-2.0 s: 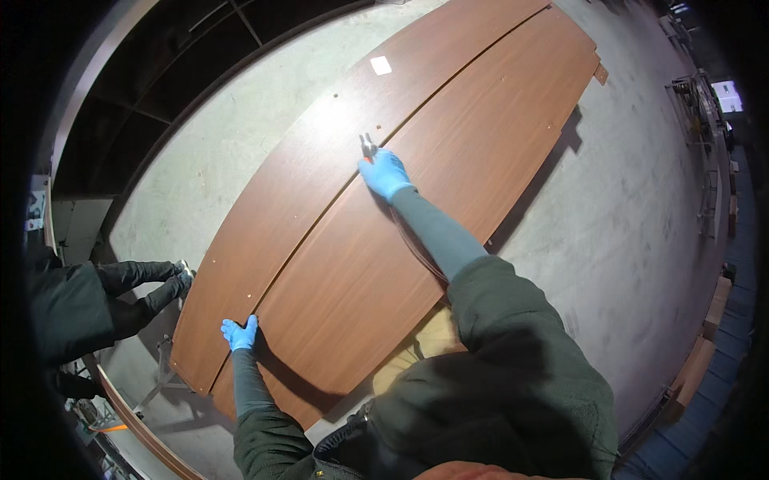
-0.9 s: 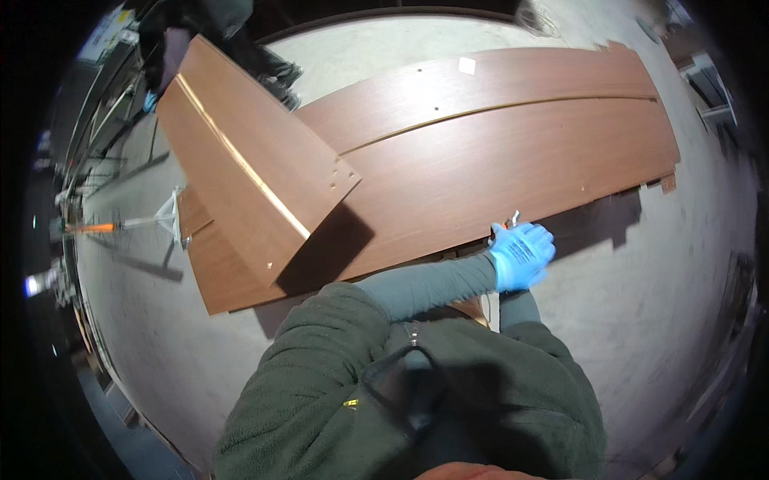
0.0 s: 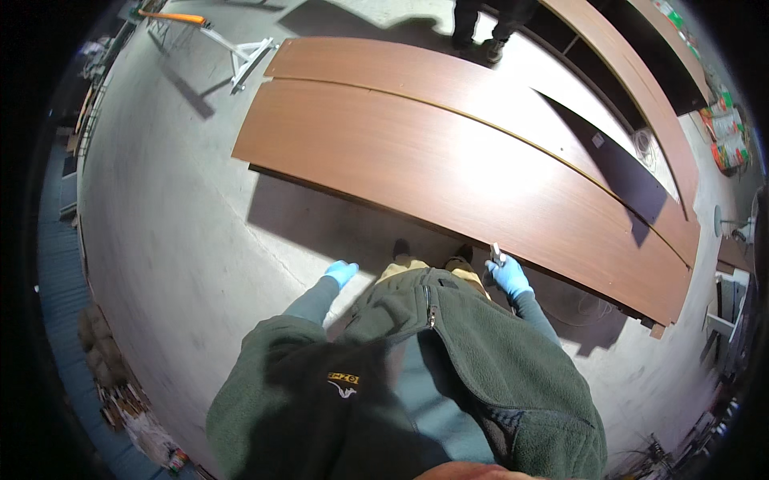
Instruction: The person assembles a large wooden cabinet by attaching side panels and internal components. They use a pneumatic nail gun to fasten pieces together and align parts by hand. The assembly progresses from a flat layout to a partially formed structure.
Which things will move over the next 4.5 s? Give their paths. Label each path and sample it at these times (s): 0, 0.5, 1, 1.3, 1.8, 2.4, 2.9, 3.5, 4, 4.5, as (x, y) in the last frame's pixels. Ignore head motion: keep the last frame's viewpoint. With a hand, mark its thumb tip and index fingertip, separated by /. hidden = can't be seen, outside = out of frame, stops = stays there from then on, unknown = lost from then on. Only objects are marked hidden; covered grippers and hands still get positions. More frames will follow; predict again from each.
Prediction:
pneumatic gun with orange trigger: (496, 258) (359, 201) (400, 231) (413, 219) (435, 210) (419, 90) (432, 38) (434, 46) (340, 39) (312, 67)
left hand: (356, 264)/(349, 269) (353, 279)/(354, 282) (344, 272)/(340, 276) (365, 246)/(363, 250) (375, 219)/(361, 208) (353, 88)/(344, 71) (345, 106)/(336, 85) (349, 109)/(341, 91) (345, 96)/(331, 78) (347, 95)/(334, 80)
right hand: (489, 264)/(491, 266) (357, 213)/(353, 199) (399, 210)/(389, 230) (413, 199)/(401, 217) (434, 190)/(423, 207) (411, 78)/(415, 95) (427, 45)/(432, 43) (423, 48)/(434, 49) (336, 44)/(339, 44) (316, 71)/(316, 70)

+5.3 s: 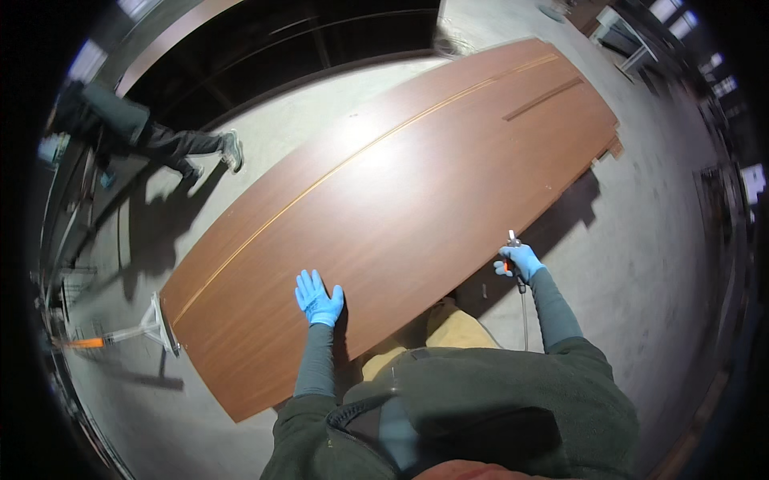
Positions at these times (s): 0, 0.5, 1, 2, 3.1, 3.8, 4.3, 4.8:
pneumatic gun with orange trigger: (513, 253) (580, 262) (597, 211) (611, 160) (618, 164) (604, 151) (613, 121) (616, 118)
short wooden panel with white label: hidden (115, 101) (115, 101) (115, 101) (570, 125) stops
left hand: (338, 289)/(313, 271) (467, 257)/(452, 224) (478, 250)/(450, 223) (480, 158)/(467, 172) (573, 176)/(567, 156) (566, 192)/(562, 173) (571, 190)/(564, 172) (583, 181)/(570, 162)
right hand: (502, 251)/(501, 252) (572, 262)/(570, 263) (592, 209)/(590, 213) (608, 156)/(602, 157) (613, 161)/(611, 163) (599, 149)/(599, 150) (609, 121)/(610, 124) (611, 119)/(614, 121)

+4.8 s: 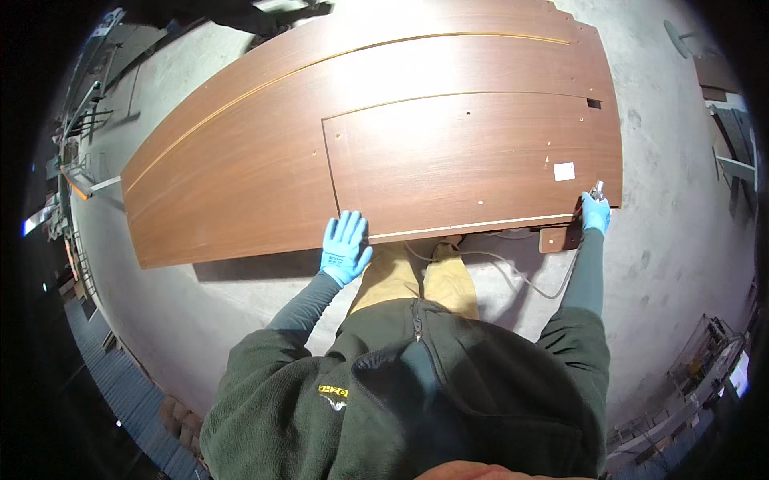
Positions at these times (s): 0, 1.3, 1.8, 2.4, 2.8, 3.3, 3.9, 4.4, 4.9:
pneumatic gun with orange trigger: (595, 198) (484, 218) (365, 132) (560, 107) (557, 25) (618, 81) (602, 182) (487, 233) (414, 88)
left hand: (369, 250)/(363, 218) (344, 160)/(324, 106) unknown
right hand: (584, 193)/(591, 200) (475, 239)/(480, 234) (369, 154)/(368, 145) (551, 108)/(554, 114) (555, 47)/(559, 56) (620, 99)/(623, 105) (603, 191)/(607, 193) (478, 230)/(481, 233) (388, 85)/(391, 91)

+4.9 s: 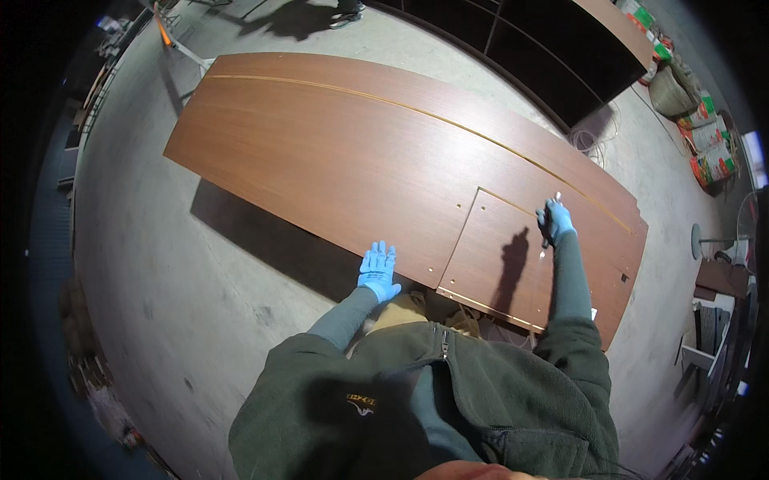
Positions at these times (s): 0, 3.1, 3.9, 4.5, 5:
pneumatic gun with orange trigger: (552, 214) (201, 92) (209, 169) (284, 282) (313, 306)
left hand: (398, 287)/(391, 247) (189, 212)/(186, 217) (201, 182)/(202, 187) (249, 211)/(251, 213) (295, 235)/(295, 227)
right hand: (537, 200)/(536, 204) (201, 93)/(201, 93) (212, 168)/(209, 173) (292, 282)/(286, 275) (317, 313)/(309, 303)

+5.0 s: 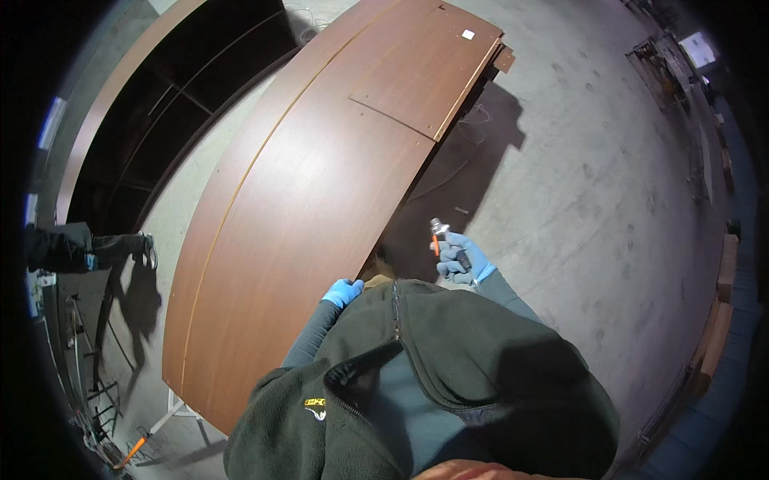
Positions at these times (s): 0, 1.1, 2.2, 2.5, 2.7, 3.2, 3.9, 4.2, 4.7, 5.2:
pneumatic gun with orange trigger: (442, 239) (552, 135) (516, 68) (525, 55) (523, 54) (515, 35) (536, 55) (537, 56) (529, 64) (525, 45)
left hand: (362, 282)/(353, 287) (469, 127)/(456, 105) (480, 84)/(457, 64) (480, 84)/(456, 65) (481, 85)/(455, 66) (482, 88)/(455, 68) (482, 91)/(455, 71) (483, 89)/(456, 68) (504, 106)/(485, 109) (533, 135)/(526, 148)
right hand: (450, 234)/(438, 243) (554, 134)/(551, 137) (512, 65)/(512, 67) (519, 52)/(520, 53) (520, 51)/(522, 54) (514, 34)/(513, 40) (538, 51)/(538, 61) (538, 55)/(537, 62) (533, 62)/(531, 71) (528, 41)/(525, 52)

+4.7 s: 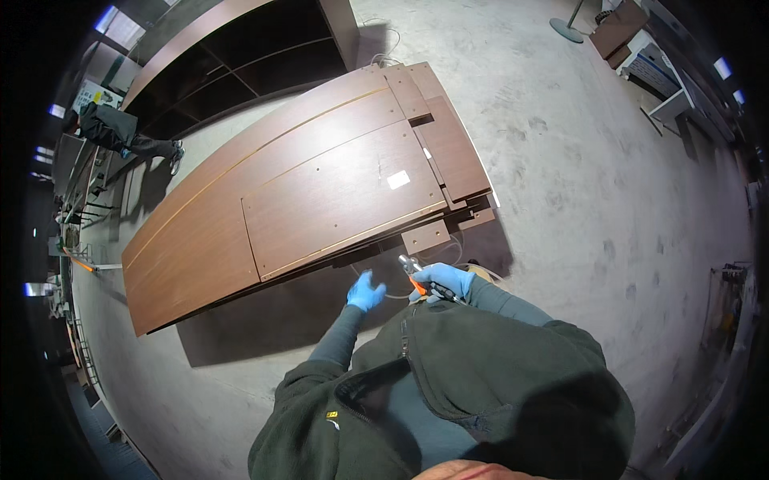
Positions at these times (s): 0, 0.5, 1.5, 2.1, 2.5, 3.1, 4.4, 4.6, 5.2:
pneumatic gun with orange trigger: (415, 274) (437, 244) (470, 222) (490, 191) (517, 172) (489, 141) (444, 185) (442, 224) (450, 293)
left hand: (383, 288)/(369, 274) (395, 333)/(386, 336) (445, 288)/(438, 292) (457, 213)/(459, 220) (451, 202)/(452, 212) (448, 200)/(447, 202) (453, 261)/(464, 265) (456, 298)/(463, 302) (485, 337)/(488, 339)
right hand: (414, 277)/(411, 283) (438, 243)/(431, 254) (469, 217)/(462, 226) (488, 185)/(483, 198) (513, 166)/(509, 176) (485, 141)/(484, 147) (450, 177)/(446, 191) (448, 212)/(444, 231) (453, 288)/(454, 304)

